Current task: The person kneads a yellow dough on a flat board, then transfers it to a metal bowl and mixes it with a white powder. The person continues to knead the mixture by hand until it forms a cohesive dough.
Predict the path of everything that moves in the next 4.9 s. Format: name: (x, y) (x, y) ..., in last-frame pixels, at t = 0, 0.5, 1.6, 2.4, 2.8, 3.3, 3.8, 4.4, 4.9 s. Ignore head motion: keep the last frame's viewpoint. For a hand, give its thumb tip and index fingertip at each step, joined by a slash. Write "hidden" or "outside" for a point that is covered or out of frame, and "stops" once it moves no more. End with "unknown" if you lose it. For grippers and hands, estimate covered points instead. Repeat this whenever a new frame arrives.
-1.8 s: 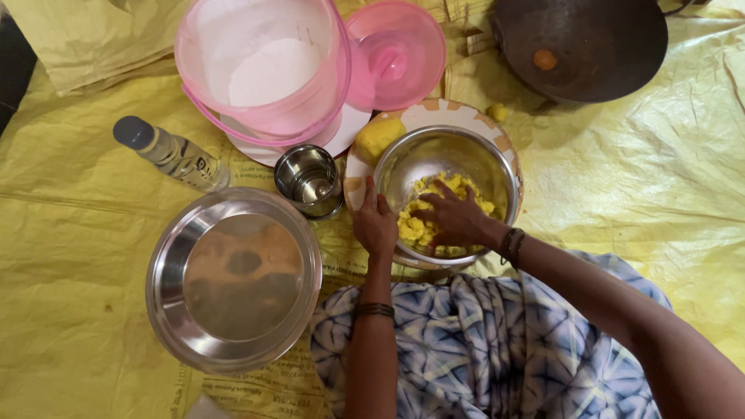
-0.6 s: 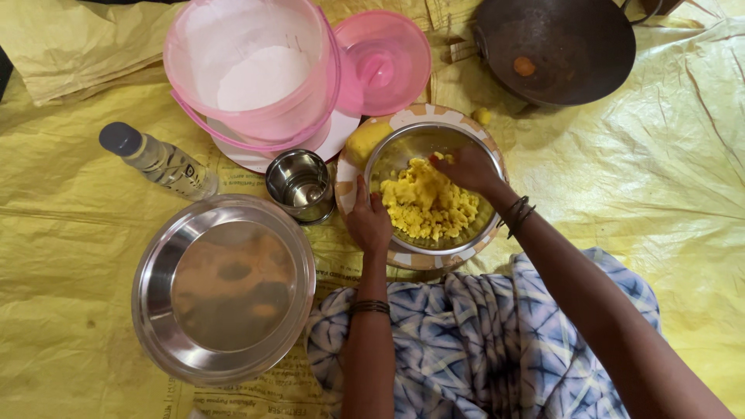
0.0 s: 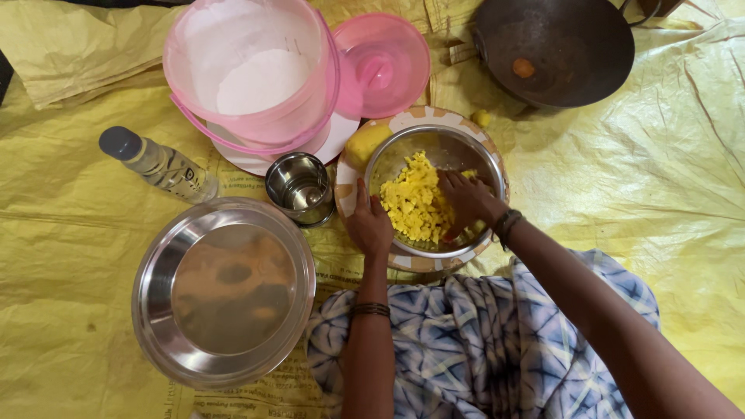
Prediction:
right hand: (444, 239)/(439, 170) (426, 211)/(437, 220) (434, 223)/(414, 206) (451, 176)/(434, 165) (441, 189)/(436, 176) (418, 245)/(400, 202) (446, 187)/(450, 160) (448, 165)/(462, 162) (445, 185)/(435, 179)

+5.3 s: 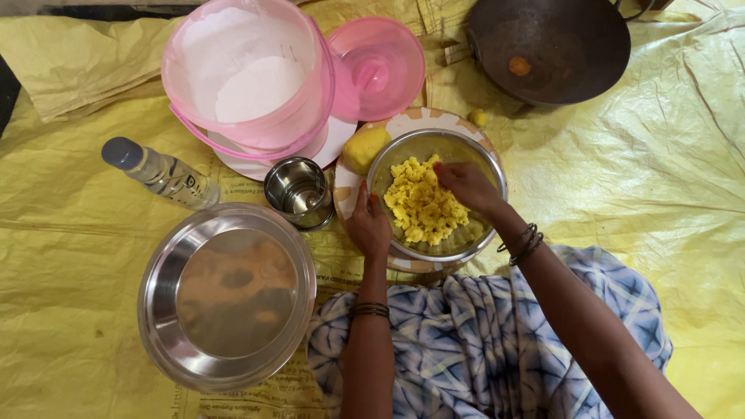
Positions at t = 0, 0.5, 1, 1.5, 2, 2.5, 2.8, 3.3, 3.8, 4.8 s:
crumbly yellow dough: (425, 201) (416, 195) (404, 189) stops
pink plastic flour bucket: (248, 77) (248, 77) (236, 58) (231, 60) (235, 61) (232, 58) (231, 59) (233, 58) stops
left hand: (373, 193)/(363, 182) (333, 161)/(305, 157) (240, 103)/(228, 126) (255, 108)/(231, 115) (257, 114)/(237, 111) (254, 112)/(238, 105) (251, 108)/(235, 103) (250, 107)/(235, 104) (249, 105)/(232, 105) (251, 99)/(222, 108)
right hand: (435, 169)/(444, 189) (431, 184)/(434, 183) (421, 198)/(419, 198) (414, 193)/(407, 175) (364, 136)/(362, 122) (260, 115)/(262, 102) (278, 138)/(288, 127) (283, 127)/(279, 122) (283, 131)/(282, 125) (240, 32)/(246, 43)

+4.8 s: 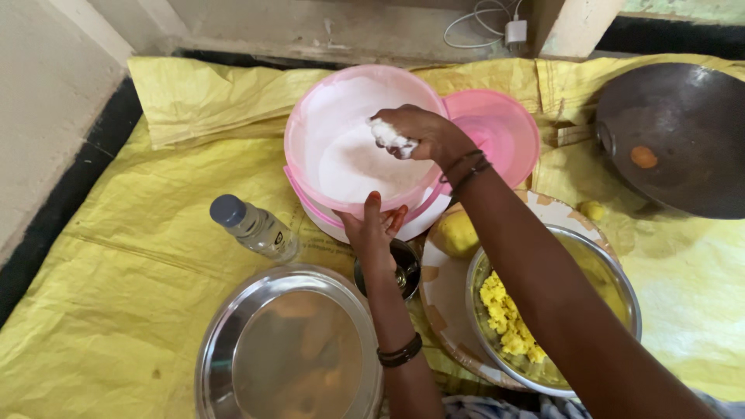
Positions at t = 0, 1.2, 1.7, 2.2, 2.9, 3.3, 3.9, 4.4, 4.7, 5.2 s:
steel mixing bowl: (553, 311) (558, 310) (558, 298) (561, 298) (559, 296) (561, 298) (564, 305) (565, 303) (564, 304) (560, 294)
crumbly yellow dough: (513, 319) (541, 304) (540, 294) (543, 291) (547, 298) (555, 305) (546, 306) (544, 304) (545, 302) (540, 294)
left hand: (377, 194)/(339, 191) (487, 297)/(468, 280) (491, 280)/(488, 274) (494, 280)/(490, 277) (494, 281)/(490, 274) (493, 283)/(483, 265) (497, 288)/(483, 258) (501, 285)/(484, 258) (499, 286)/(483, 258) (492, 285)/(479, 252)
right hand: (373, 118)/(377, 129) (520, 291)/(522, 279) (551, 317)/(553, 311) (591, 272)/(591, 263) (558, 279)/(563, 255) (517, 342)/(514, 283) (535, 303)/(522, 269) (557, 355)/(561, 274) (554, 350)/(525, 303) (553, 297)/(543, 254)

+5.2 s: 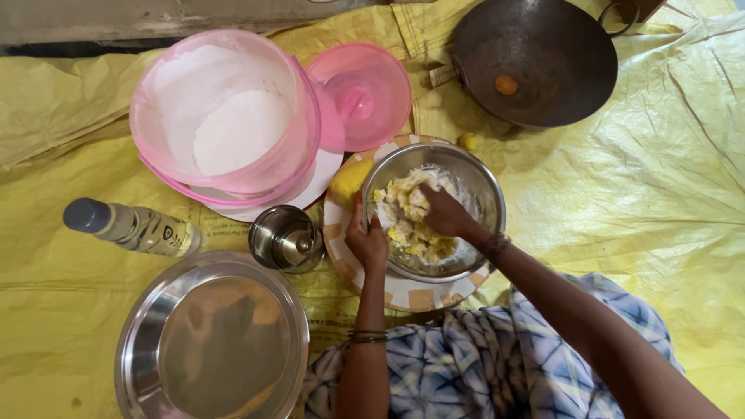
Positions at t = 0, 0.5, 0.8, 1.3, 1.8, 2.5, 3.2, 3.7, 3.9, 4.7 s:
crumbly yellow dough: (419, 216) (419, 212) (419, 216) (420, 225) (421, 210) (419, 218) (414, 234) stops
left hand: (376, 219)/(357, 192) (371, 206)/(357, 189) (368, 205)/(356, 190) (377, 211)/(361, 190) (373, 210)/(360, 187) (362, 206)/(344, 187) (277, 178)/(239, 158) (231, 193)/(208, 175) (231, 193)/(207, 176) (229, 195)/(202, 177)
right hand: (431, 217)/(417, 182) (425, 164)/(430, 155) (380, 227)/(380, 204) (427, 241)/(397, 234) (438, 211)/(427, 178) (428, 249)/(400, 221) (436, 220)/(438, 211) (435, 226)/(414, 220) (419, 220)/(425, 215) (428, 211)/(423, 202)

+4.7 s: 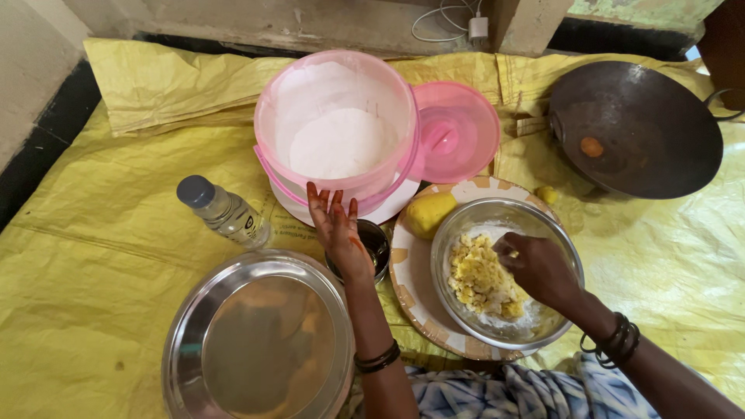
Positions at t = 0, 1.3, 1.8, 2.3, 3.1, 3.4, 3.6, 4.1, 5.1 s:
pink plastic flour bucket: (336, 128) (327, 124) (324, 128) (327, 130) (356, 139) stops
left hand: (335, 207)/(310, 185) (330, 213)/(313, 180) (329, 214)/(311, 183) (360, 207)/(323, 180) (464, 241)/(453, 224) (455, 250)/(440, 245) (453, 248)/(442, 243) (451, 246)/(443, 237) (449, 255)/(440, 225)
right hand: (506, 264)/(502, 253) (353, 193)/(355, 189) (348, 181)/(345, 183) (361, 129)/(350, 120) (509, 297)/(508, 276) (519, 237)/(510, 225) (539, 267)/(531, 256) (471, 254)/(481, 225) (505, 249)/(511, 220)

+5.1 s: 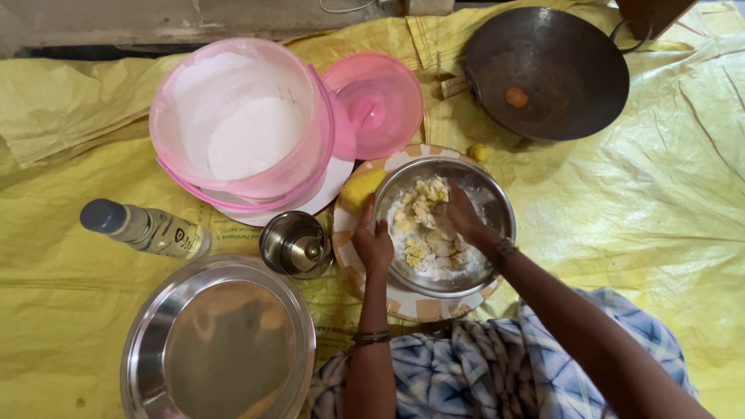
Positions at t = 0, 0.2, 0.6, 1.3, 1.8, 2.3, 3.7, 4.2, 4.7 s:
steel mixing bowl: (443, 227) (443, 224) (446, 226) (447, 225) (444, 221) (447, 225) (369, 387) outside outside
crumbly yellow dough: (428, 227) (429, 229) (431, 233) (429, 231) (437, 222) (432, 228) outside outside hidden
left hand: (384, 222)/(370, 193) (384, 220)/(370, 192) (384, 221)/(371, 192) (387, 223)/(374, 195) (383, 223)/(371, 192) (386, 223)/(372, 194) outside outside outside
right hand: (441, 205)/(444, 175) (443, 211)/(443, 189) (412, 240)/(397, 215) (425, 246)/(402, 235) (454, 235)/(439, 192) (446, 243)/(420, 246) (397, 380)/(338, 387) outside outside

